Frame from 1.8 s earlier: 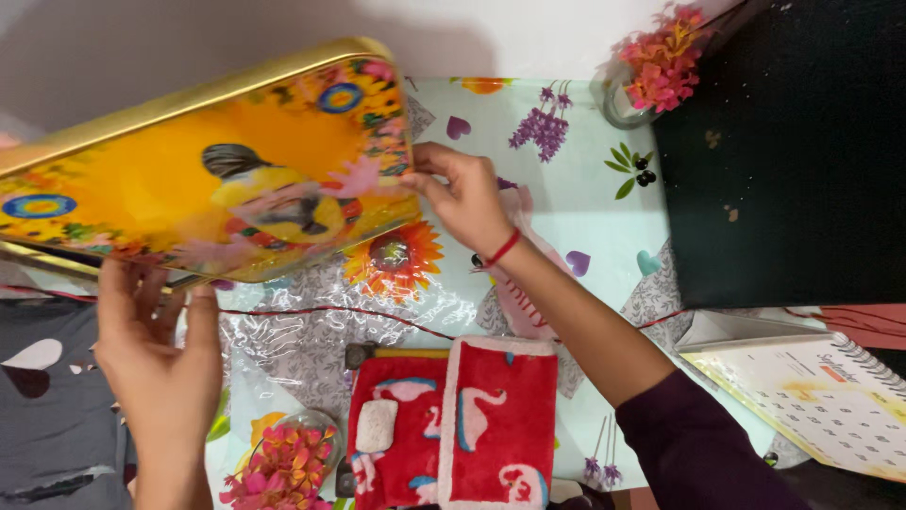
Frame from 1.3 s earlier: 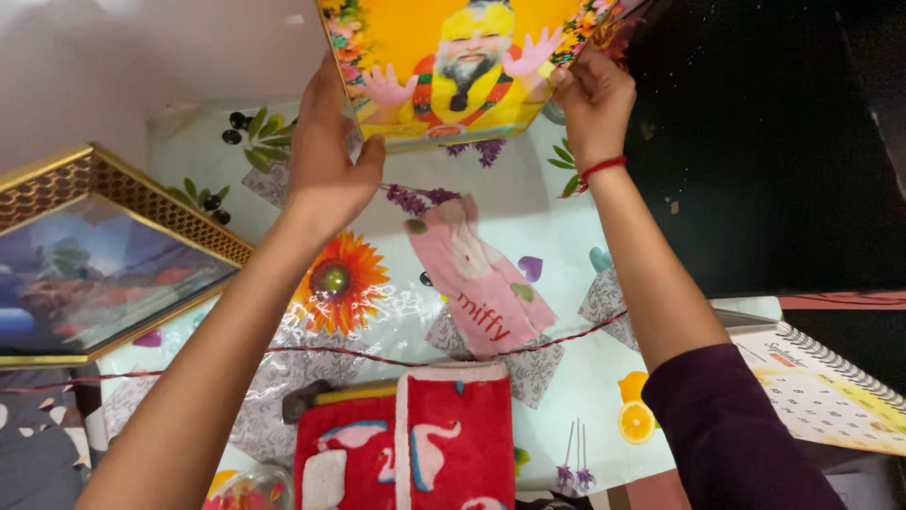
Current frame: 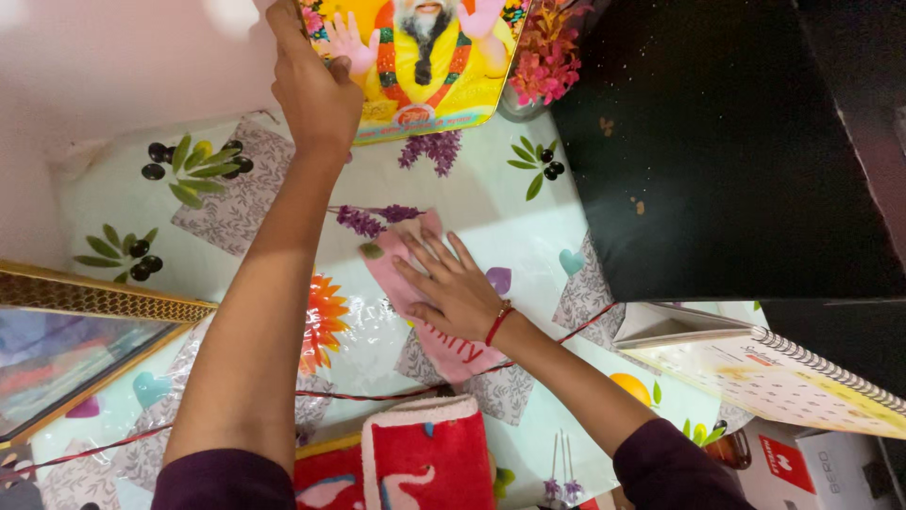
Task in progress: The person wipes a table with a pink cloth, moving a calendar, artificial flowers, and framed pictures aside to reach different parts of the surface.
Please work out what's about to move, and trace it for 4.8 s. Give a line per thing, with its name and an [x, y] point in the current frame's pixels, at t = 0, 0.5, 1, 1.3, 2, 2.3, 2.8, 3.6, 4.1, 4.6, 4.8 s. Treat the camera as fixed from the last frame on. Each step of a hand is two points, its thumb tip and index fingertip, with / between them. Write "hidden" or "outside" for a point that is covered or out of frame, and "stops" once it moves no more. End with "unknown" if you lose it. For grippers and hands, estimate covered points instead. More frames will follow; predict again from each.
pink cloth: [432, 297] [429, 296] [351, 229] [312, 192] [217, 227] [166, 215] [263, 230] [325, 313] [397, 229] [357, 337] [363, 341]
left hand: [339, 63]/[298, 6] [332, 333]/[296, 251] [301, 401]/[281, 311] [302, 405]/[279, 316] [297, 403]/[274, 312] [297, 401]/[271, 310] [300, 401]/[275, 309] [299, 405]/[279, 312] [304, 410]/[276, 318] [127, 424]/[83, 413] [39, 484]/outside
right hand: [405, 311]/[395, 259] [404, 303]/[392, 255] [324, 221]/[320, 173] [281, 182]/[277, 135] [195, 228]/[166, 193] [138, 220]/[108, 188] [250, 241]/[217, 201] [311, 314]/[283, 279] [367, 216]/[360, 178] [352, 359]/[315, 331] [353, 359]/[316, 334]

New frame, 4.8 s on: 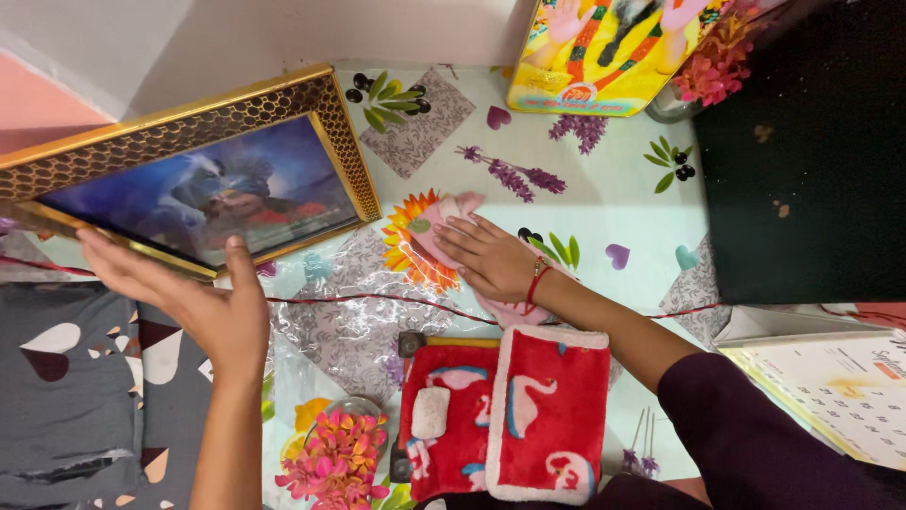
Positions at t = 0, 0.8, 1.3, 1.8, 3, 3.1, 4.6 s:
gold-framed blue portrait: [205, 181] [291, 190] outside [412, 5] [433, 61] stops
pink cloth: [477, 255] [483, 256] [479, 250] [482, 246] [481, 260] [484, 266] [478, 273]
glass jar of pink artificial flowers: [337, 453] [337, 453] [337, 453] [337, 453] [337, 453] [337, 453] [291, 96]
left hand: [229, 255]/[105, 251] [243, 237]/[157, 206] [343, 7]/outside outside outside/[245, 422] outside/[252, 466] [336, 114]/[249, 117]

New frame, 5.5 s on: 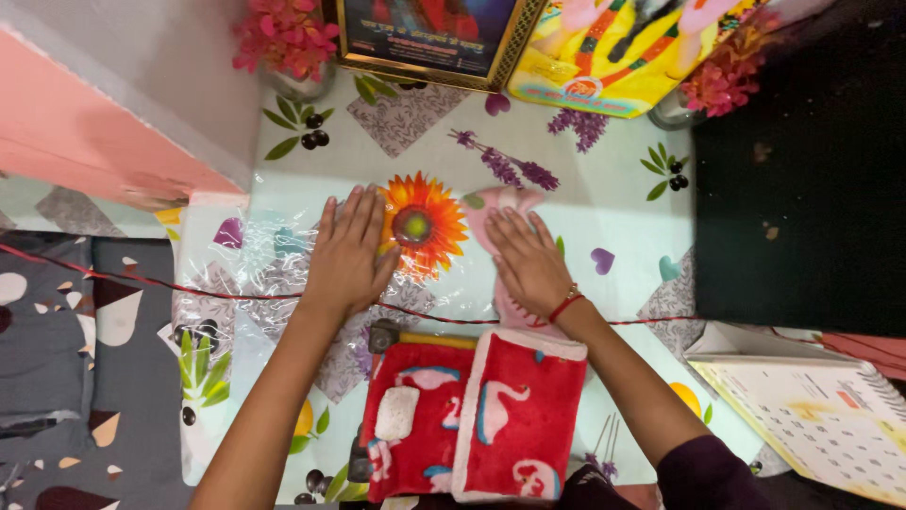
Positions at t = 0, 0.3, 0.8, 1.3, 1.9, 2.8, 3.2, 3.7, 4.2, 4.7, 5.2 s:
pink cloth: [515, 255] [631, 272] [602, 278] [611, 223] [586, 201] [444, 252] [482, 171] [433, 239] [370, 250] [355, 160] [363, 187]
left hand: [397, 248]/[376, 198] [402, 277]/[376, 218] [406, 274]/[383, 214] [405, 275]/[380, 216] [402, 278]/[376, 224] [393, 289]/[366, 235] [351, 302]/[315, 254] [333, 296]/[303, 263] [330, 300]/[302, 269] [328, 304]/[300, 272] [331, 306]/[301, 278]
right hand: [498, 258]/[489, 221] [614, 249]/[629, 218] [580, 262]/[588, 229] [586, 205]/[594, 177] [562, 181]/[567, 153] [427, 277]/[403, 248] [461, 172]/[452, 138] [438, 262]/[407, 234] [370, 279]/[335, 256] [350, 177]/[324, 147] [371, 206]/[343, 177]

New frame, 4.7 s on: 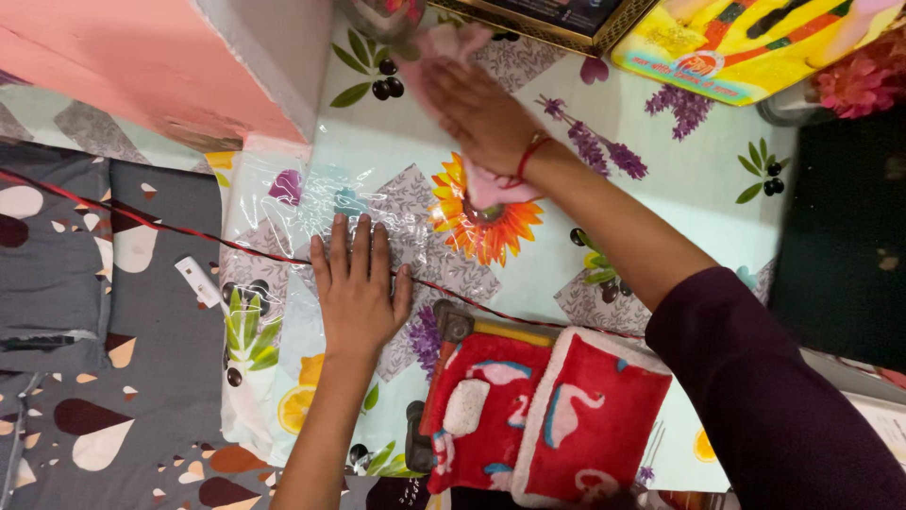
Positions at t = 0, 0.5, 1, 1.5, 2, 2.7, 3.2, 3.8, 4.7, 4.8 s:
pink cloth: [467, 111] [473, 146] [438, 235] [406, 223] [588, 287] [741, 500] [741, 500] [741, 500] hidden hidden
miniature bed with red flamingo blanket: [541, 414] [541, 414] [541, 414] [541, 414] [541, 414] [541, 414] [542, 370] [527, 164] [445, 59] [439, 51]
twisted red and black cord: [467, 302] [467, 302] [467, 302] [467, 302] [467, 302] [416, 226] [466, 218] [368, 141] [577, 168] [577, 168]
left hand: [403, 266]/[377, 227] [406, 269]/[378, 233] [407, 268]/[375, 224] [408, 267]/[371, 223] [409, 274]/[378, 232] [396, 252]/[400, 236] [374, 211]/[383, 202] [337, 171]/[342, 153] [337, 201]/[313, 153] [337, 201]/[308, 149]
right hand: [443, 125]/[420, 83] [462, 164]/[436, 124] [432, 262]/[392, 235] [396, 250]/[361, 226] [586, 297]/[551, 286] [655, 440]/[653, 392] [629, 394]/[613, 362] [634, 221]/[613, 190] [545, 104]/[524, 83] [541, 100]/[520, 79]

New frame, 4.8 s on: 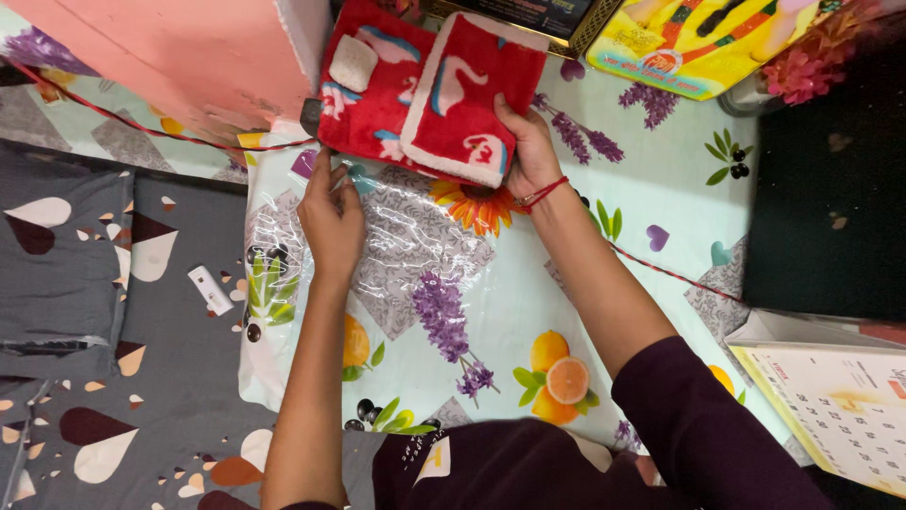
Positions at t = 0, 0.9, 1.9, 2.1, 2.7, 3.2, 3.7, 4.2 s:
pink cloth: hidden [712, 416] [752, 506] outside [768, 465] [711, 415] [783, 446] [758, 430]
miniature bed with red flamingo blanket: [425, 93] [396, 20] stops
left hand: [345, 185]/[323, 143] [594, 389]/[603, 360] [694, 485]/[684, 462] [695, 493]/[683, 466] [644, 450]/[640, 408] [590, 438]/[615, 373] [575, 436]/[616, 375] [572, 438]/[616, 377]
right hand: [499, 96]/[484, 87] [669, 421]/[735, 395] [728, 505]/[725, 479] outside/[759, 481] [759, 395]/[787, 371] [645, 383]/[675, 355] [722, 421]/[747, 400] [712, 400]/[739, 375]

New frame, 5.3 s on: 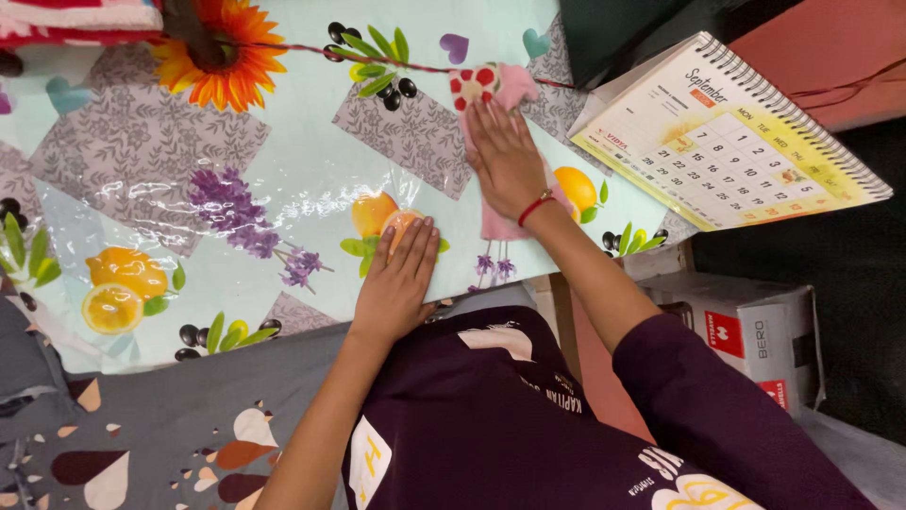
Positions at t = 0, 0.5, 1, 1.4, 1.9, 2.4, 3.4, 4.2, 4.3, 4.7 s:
pink cloth: [503, 144] [493, 169] [477, 182] [435, 218] [424, 200] [407, 174] [403, 237] [343, 175] [319, 215] [368, 156]
left hand: [439, 305]/[433, 228] [441, 311]/[417, 226] [438, 305]/[411, 225] [436, 306]/[406, 230] [435, 318]/[354, 250] [363, 320]/[265, 300] [367, 320]/[262, 298] [371, 323]/[263, 296] [373, 333]/[263, 295] [324, 335]/[212, 298]
right hand: [469, 155]/[469, 110] [467, 187]/[455, 141] [456, 207]/[435, 166] [422, 256]/[399, 218] [405, 230]/[379, 194] [379, 199]/[359, 157] [390, 268]/[359, 235] [319, 208]/[291, 166] [304, 250]/[266, 219] [350, 182]/[321, 141]

